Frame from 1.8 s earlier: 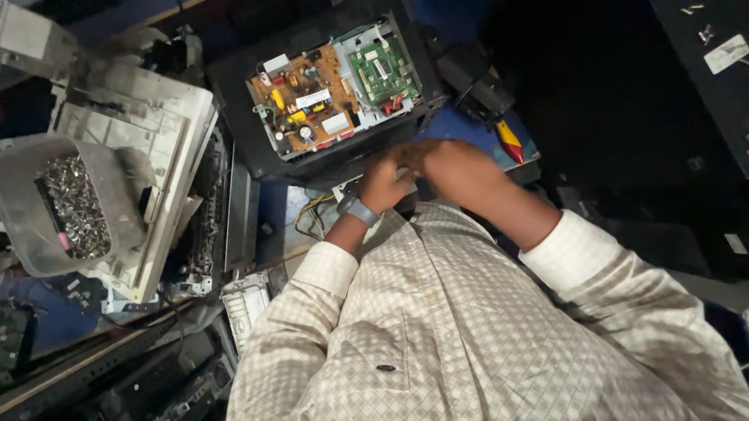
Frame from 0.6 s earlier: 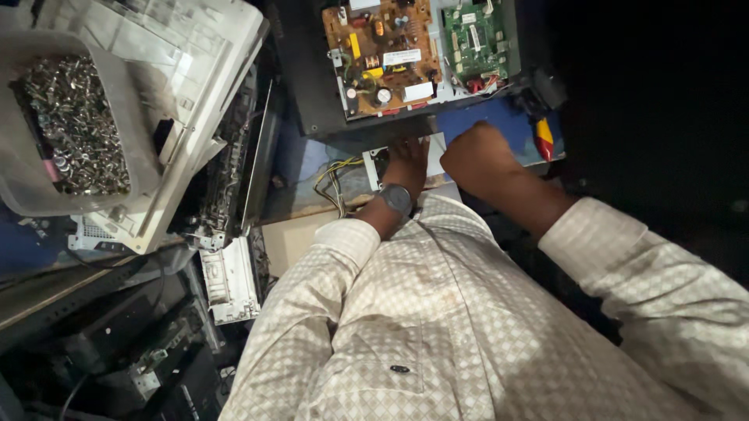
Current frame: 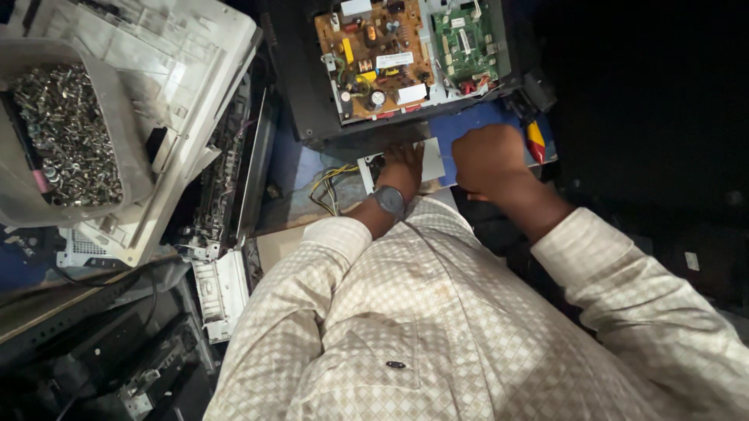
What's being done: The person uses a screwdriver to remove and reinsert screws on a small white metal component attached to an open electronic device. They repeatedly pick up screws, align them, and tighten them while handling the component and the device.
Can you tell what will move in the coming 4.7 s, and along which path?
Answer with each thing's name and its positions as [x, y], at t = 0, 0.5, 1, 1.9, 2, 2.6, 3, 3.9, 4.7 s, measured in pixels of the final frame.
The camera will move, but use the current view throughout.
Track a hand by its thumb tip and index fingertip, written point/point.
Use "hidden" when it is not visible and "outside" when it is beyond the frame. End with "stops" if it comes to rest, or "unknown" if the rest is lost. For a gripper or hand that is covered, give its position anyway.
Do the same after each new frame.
green-handled screwdriver: hidden [462, 154] [466, 159] [431, 197] [428, 190] hidden hidden [394, 211] [376, 218]
left hand: [413, 167]/[420, 141] [409, 188]/[416, 145] [415, 169]/[416, 141] [421, 190]/[429, 200] [412, 189]/[419, 204] [397, 182]/[397, 194] [396, 180]/[397, 191] [417, 214]/[418, 204] [360, 190]/[364, 189]
right hand: [475, 178]/[476, 172] [479, 176]/[478, 162] [468, 179]/[475, 174] [437, 214]/[431, 192] [460, 190]/[460, 168] outside outside [421, 211]/[418, 215] [395, 237]/[384, 217]

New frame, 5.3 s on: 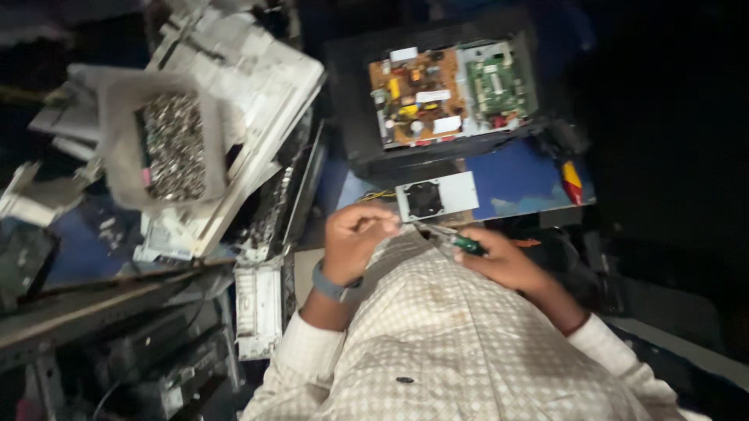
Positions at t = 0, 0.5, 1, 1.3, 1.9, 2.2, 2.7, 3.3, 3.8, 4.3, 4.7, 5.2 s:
green-handled screwdriver: [453, 240] [453, 240] [453, 240] [460, 237] [466, 251] [464, 254] [463, 250] [465, 241] [500, 231] [512, 222] [523, 222] [522, 213]
small silver screw: hidden [398, 216] [397, 217] [395, 224] [401, 249] [403, 251] [402, 249] [402, 230] [447, 206] [461, 187] [473, 185] [479, 190]
left hand: [390, 224]/[390, 216] [389, 214]/[390, 209] [392, 218]/[395, 213] [390, 228]/[394, 219] [399, 251]/[402, 246] [401, 254]/[402, 251] [400, 254]/[402, 249] [397, 230]/[406, 221] [418, 216]/[404, 186] [422, 233]/[413, 195] [410, 219]/[410, 188] [409, 210]/[403, 182]
right hand: [456, 259]/[458, 254] [461, 258]/[460, 254] [462, 257]/[464, 252] [470, 253]/[474, 234] [478, 265]/[479, 248] [476, 267]/[475, 252] [473, 263]/[475, 246] [480, 253]/[478, 243] [513, 242]/[513, 232] [524, 236]/[521, 229] [534, 236]/[530, 228] [529, 223]/[543, 218]

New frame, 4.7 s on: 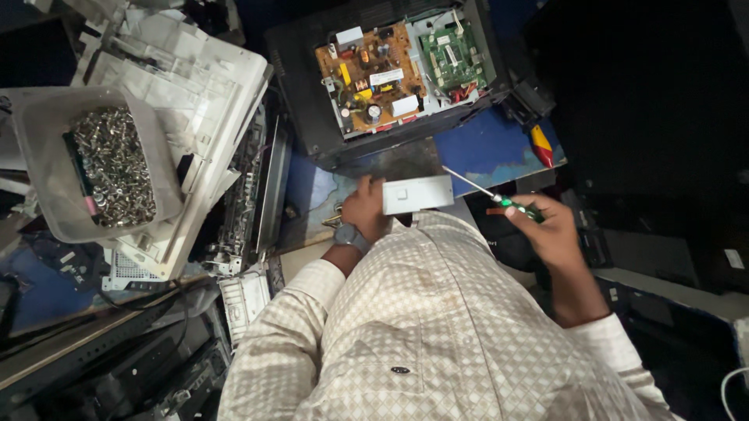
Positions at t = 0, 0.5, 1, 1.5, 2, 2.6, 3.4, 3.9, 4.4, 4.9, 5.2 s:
small white metal power supply with fan: [417, 192] [408, 180] stops
green-handled screwdriver: [497, 199] [494, 190] [484, 183] [482, 181] [472, 175] [456, 169] stops
left hand: [387, 209]/[383, 178] [385, 200]/[374, 172] [384, 201]/[374, 173] [384, 201]/[374, 173] [381, 203]/[373, 174] [378, 190]/[373, 164] stops
right hand: [509, 211]/[505, 204] [503, 199]/[516, 192] [489, 191]/[503, 183] [487, 189]/[500, 181] [479, 181]/[486, 178] [460, 167]/[460, 166] [459, 171]/[462, 173] [454, 171]/[465, 171] [451, 173]/[464, 169] [465, 179]/[466, 178] [458, 172]/[456, 169]

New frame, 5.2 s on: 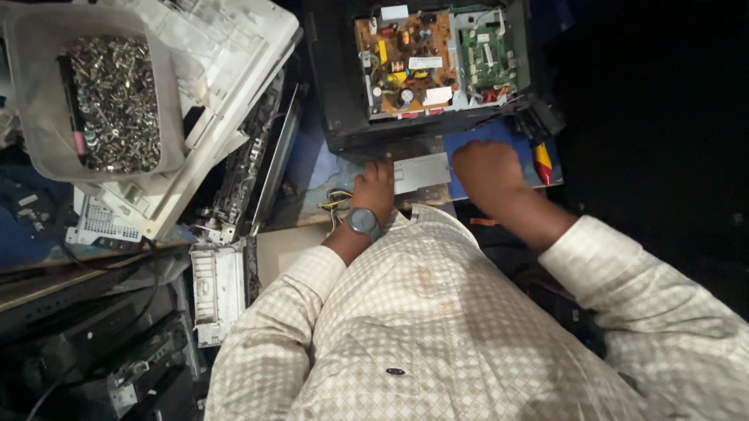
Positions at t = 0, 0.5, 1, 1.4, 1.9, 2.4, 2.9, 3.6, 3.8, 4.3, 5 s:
green-handled screwdriver: [470, 170] [467, 166] [490, 175] [458, 213] [424, 201] [408, 193] [412, 196] [462, 220] [456, 212] [471, 220] [482, 214]
left hand: [385, 181]/[386, 154] [384, 181]/[385, 154] [403, 202]/[392, 160] [446, 223]/[447, 214] [420, 211]/[412, 213] [407, 207]/[407, 205] [414, 207]/[406, 212] [458, 221]/[464, 206] [451, 221]/[451, 208] [455, 222]/[455, 209] [433, 214]/[431, 204]
right hand: [474, 174]/[473, 170] [471, 178]/[470, 169] [487, 189]/[506, 180] [463, 222]/[471, 211] [748, 105]/outside outside outside [456, 223]/[450, 215] [457, 225]/[449, 219] [456, 214]/[446, 213] [489, 224]/[478, 211]

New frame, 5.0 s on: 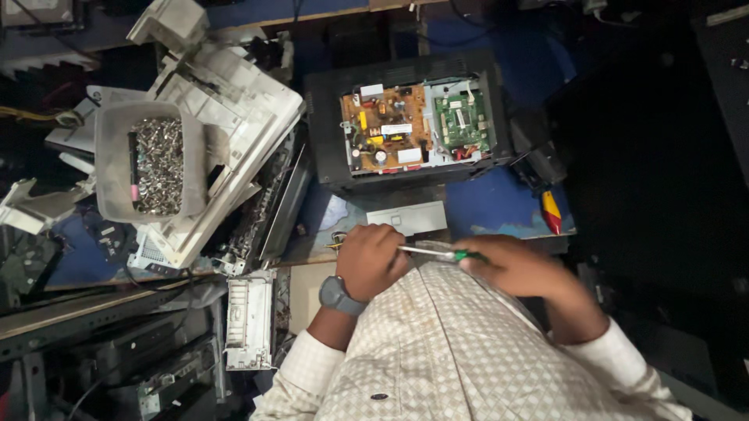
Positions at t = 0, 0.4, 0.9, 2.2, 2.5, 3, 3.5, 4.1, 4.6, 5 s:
green-handled screwdriver: [454, 255] [451, 244] [444, 249] [384, 230] [365, 222] [364, 220] [365, 222] hidden hidden hidden
left hand: [403, 254]/[400, 245] [371, 224]/[375, 221] [376, 226]/[380, 224] [365, 242]/[368, 238] [359, 226]/[358, 221] [357, 226]/[359, 221] [356, 228]/[357, 214] [361, 226]/[358, 211] [362, 227]/[351, 200] [364, 227]/[360, 206]
right hand: [458, 266]/[452, 252] [455, 257]/[450, 247] [450, 262]/[443, 251] [384, 242]/[382, 222] [363, 234]/[360, 213] [360, 232]/[359, 212] [356, 237]/[367, 214] [358, 233]/[346, 213] [344, 231]/[348, 213] [351, 235]/[349, 221]

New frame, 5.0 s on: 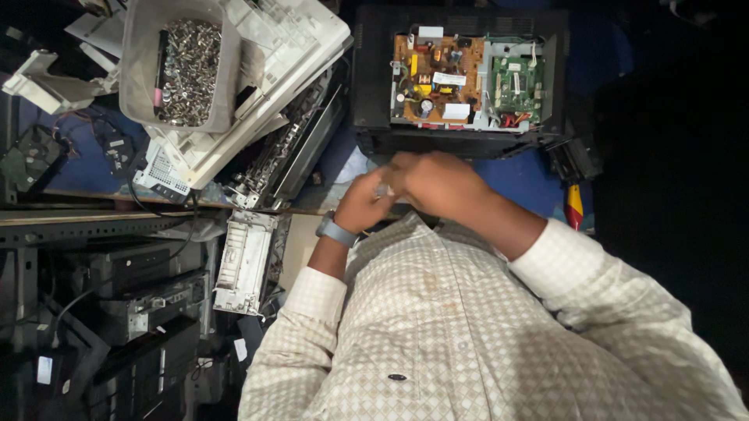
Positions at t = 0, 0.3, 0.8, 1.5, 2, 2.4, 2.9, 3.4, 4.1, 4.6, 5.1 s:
green-handled screwdriver: hidden hidden hidden hidden hidden hidden hidden [446, 186] [510, 214] [514, 201] [512, 199]
left hand: [398, 193]/[400, 172] [394, 185]/[391, 165] [395, 204]/[397, 174] [395, 204]/[392, 173] [392, 200]/[389, 174] [394, 205]/[389, 174] [397, 212]/[391, 176] [395, 199]/[392, 180] [398, 201]/[401, 165] [407, 190]/[407, 159] [401, 183]/[406, 173]
right hand: [391, 197]/[390, 182] [390, 192]/[391, 178] [397, 185]/[400, 178] [408, 191]/[408, 182] [396, 194]/[397, 184] [393, 201]/[394, 199] [392, 196]/[394, 184] [448, 186]/[467, 194] [510, 223]/[509, 232] [509, 210]/[518, 209] [505, 208]/[518, 205]

